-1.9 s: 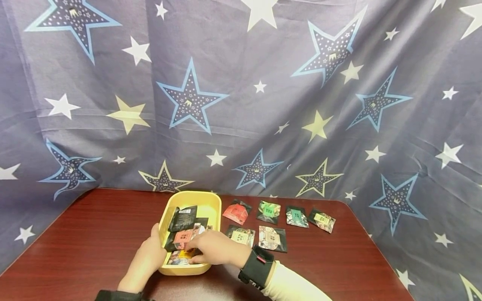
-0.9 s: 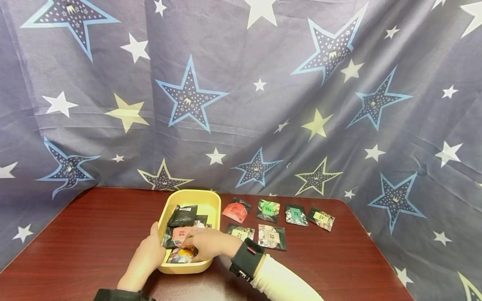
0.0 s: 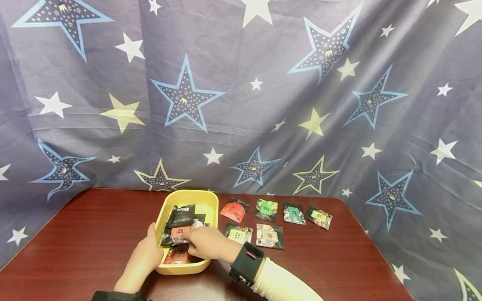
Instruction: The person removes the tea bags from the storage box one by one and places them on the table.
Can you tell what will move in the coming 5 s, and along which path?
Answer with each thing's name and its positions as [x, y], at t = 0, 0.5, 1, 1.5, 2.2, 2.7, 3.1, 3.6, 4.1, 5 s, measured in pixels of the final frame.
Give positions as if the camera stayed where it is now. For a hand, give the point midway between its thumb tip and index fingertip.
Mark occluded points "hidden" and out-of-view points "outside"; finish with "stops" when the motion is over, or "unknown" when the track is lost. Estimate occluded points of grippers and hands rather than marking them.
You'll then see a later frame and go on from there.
tea bag with orange label: [181, 246] [187, 250] [203, 243] [251, 243] [297, 231] [299, 236] [297, 239] [297, 241] [302, 242] [302, 242]
right hand: [179, 244] [182, 240] [201, 231] [245, 234] [289, 226] [293, 234] [289, 244] [287, 244] [251, 237] [175, 257]

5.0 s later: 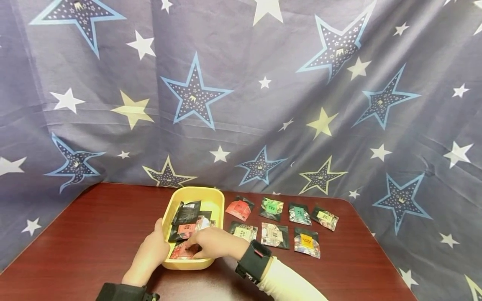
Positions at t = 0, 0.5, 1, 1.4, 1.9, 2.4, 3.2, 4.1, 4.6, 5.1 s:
red and black tea bag: [182, 252] [185, 251] [184, 251] [185, 240] [184, 240] [192, 242] [248, 238] [330, 231] [334, 240] [334, 242]
right hand: [181, 253] [182, 250] [180, 251] [182, 241] [183, 238] [189, 238] [241, 236] [322, 234] [325, 245] [323, 247]

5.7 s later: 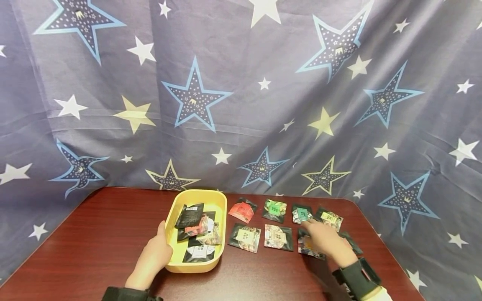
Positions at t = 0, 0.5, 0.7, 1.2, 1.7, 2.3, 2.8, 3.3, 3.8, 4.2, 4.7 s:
black tea bag with green label: [190, 216] [190, 216] [190, 216] [188, 217] [185, 224] [182, 231] [184, 236] [197, 222] [233, 231] [242, 255] [241, 271]
right hand: [292, 232] [232, 227] [211, 224] [185, 220] [183, 230] [186, 237] [186, 230] [196, 215] [228, 222] [233, 241] [228, 256]

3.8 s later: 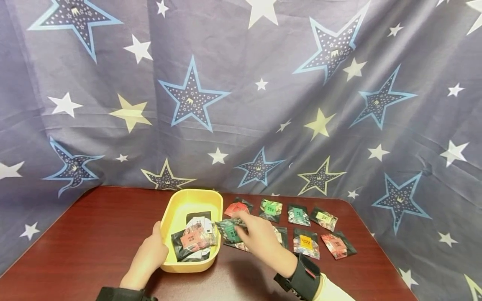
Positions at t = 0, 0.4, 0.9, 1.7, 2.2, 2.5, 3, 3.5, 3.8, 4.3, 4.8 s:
black tea bag with green label: [230, 230] [238, 254] [237, 271] [236, 276] stops
black tea bag with pink label: [190, 241] [190, 241] [190, 241] [190, 241] [190, 241] [186, 242] [183, 246] [182, 246] [186, 248] [202, 249] [246, 257]
right hand: [224, 222] [230, 241] [224, 255] [223, 252] [199, 235] [186, 245] [184, 247] [182, 242] [184, 243] [204, 245] [238, 257]

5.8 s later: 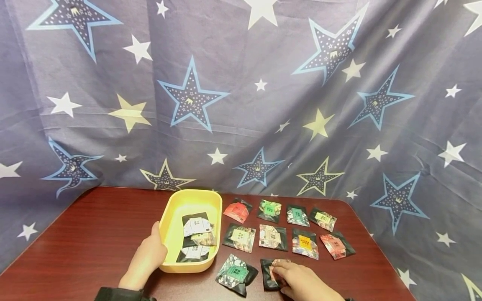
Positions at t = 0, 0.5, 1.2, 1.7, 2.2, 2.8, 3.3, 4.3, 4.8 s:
white and black tea bag: [196, 224] [196, 224] [196, 224] [192, 226] [191, 226] [188, 228] [194, 231] [270, 253] [308, 264]
right hand: [266, 280] [254, 265] [206, 239] [192, 231] [190, 228] [190, 228] [197, 229] [267, 258] [303, 271]

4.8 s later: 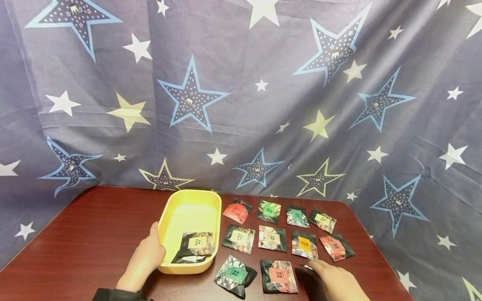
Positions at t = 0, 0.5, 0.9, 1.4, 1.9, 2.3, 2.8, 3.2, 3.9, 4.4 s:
white and black tea bag: [308, 267] [313, 280] [314, 281] stops
tea bag with pale yellow label: [198, 243] [198, 243] [198, 243] [198, 243] [198, 243] [195, 244] [192, 244] [189, 240] [195, 236] [220, 249]
right hand: [302, 273] [307, 285] unknown

